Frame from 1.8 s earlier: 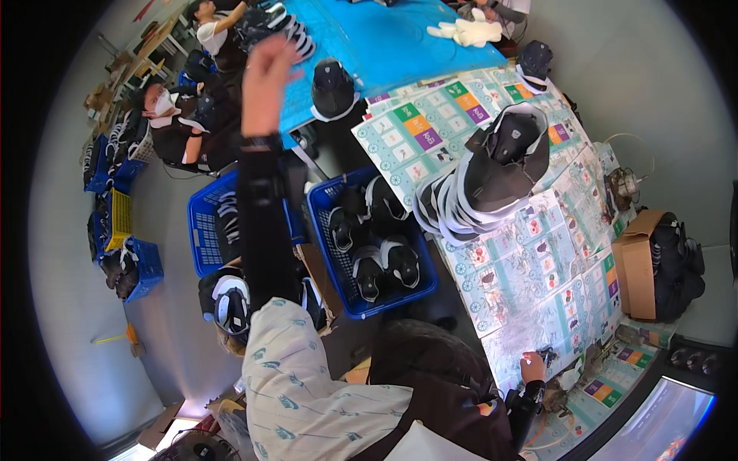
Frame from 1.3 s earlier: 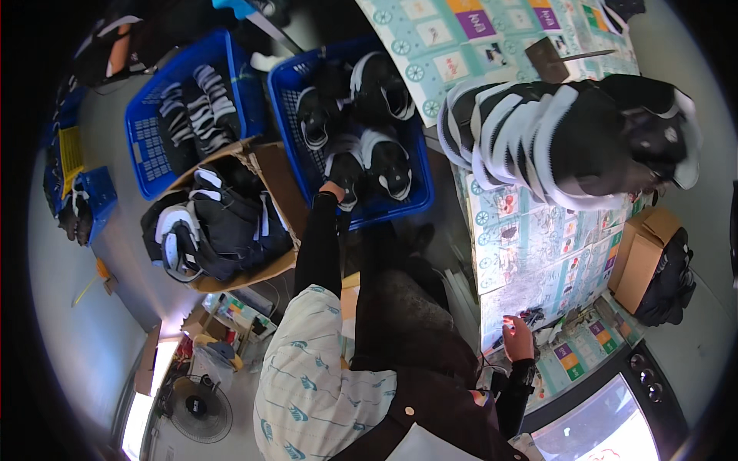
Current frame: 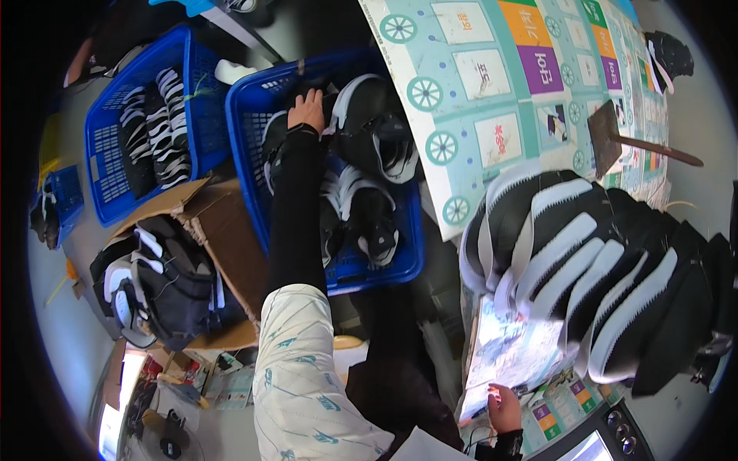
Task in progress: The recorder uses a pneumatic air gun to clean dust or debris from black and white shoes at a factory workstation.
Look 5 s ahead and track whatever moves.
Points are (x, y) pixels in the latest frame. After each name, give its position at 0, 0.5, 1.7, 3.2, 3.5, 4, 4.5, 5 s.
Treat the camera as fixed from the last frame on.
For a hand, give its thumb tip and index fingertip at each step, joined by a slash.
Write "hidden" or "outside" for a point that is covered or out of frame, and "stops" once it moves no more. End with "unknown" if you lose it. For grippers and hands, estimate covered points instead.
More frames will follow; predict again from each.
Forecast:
black and white shoe upper: (315, 101) (314, 94) outside outside outside outside outside outside
left hand: (317, 106)/(318, 90) (306, 95)/(304, 96) (496, 428)/(517, 416) (551, 459)/(571, 443) outside/(569, 450) (566, 457)/(575, 448) outside outside
right hand: (492, 394)/(492, 384) (491, 384)/(492, 372) (508, 402)/(510, 397) outside/(550, 446) outside/(551, 450) outside/(550, 451) outside outside

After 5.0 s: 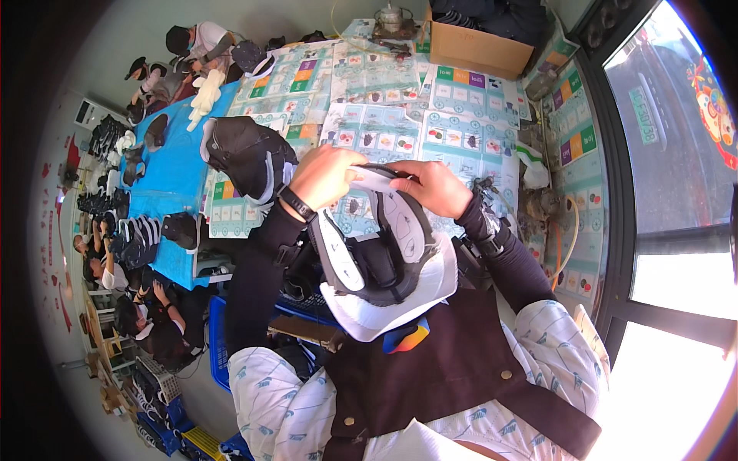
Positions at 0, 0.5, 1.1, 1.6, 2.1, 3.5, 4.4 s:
black and white shoe upper: (382, 251) (375, 275) (397, 277) (404, 274) (414, 272) (416, 251) (401, 251)
left hand: (353, 173)/(361, 163) (366, 201)/(362, 193) (381, 204)/(382, 192) (390, 198)/(384, 194) (396, 201)/(386, 197) (375, 173)/(373, 160) (358, 177)/(368, 160)
right hand: (395, 182)/(392, 173) (389, 210)/(386, 198) (413, 209)/(407, 202) (418, 199)/(405, 192) (420, 196)/(406, 188) (418, 170)/(423, 163) (395, 173)/(421, 170)

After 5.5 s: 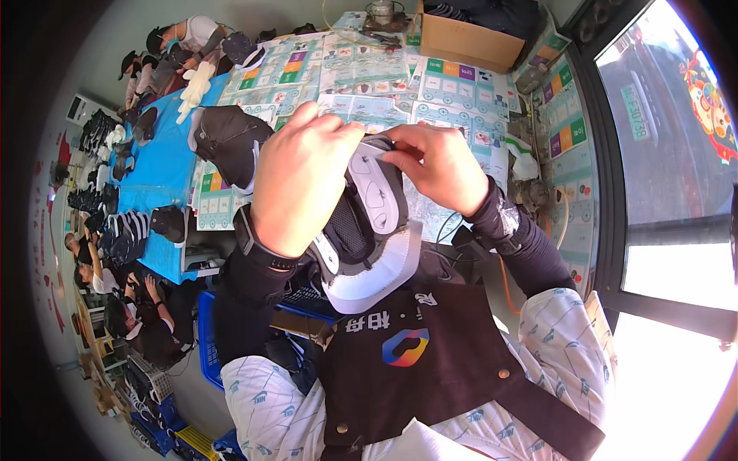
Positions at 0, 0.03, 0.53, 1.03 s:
right hand: (393, 155)/(395, 145) (391, 154)/(395, 144) (384, 151)/(389, 143) (371, 152)/(369, 139)

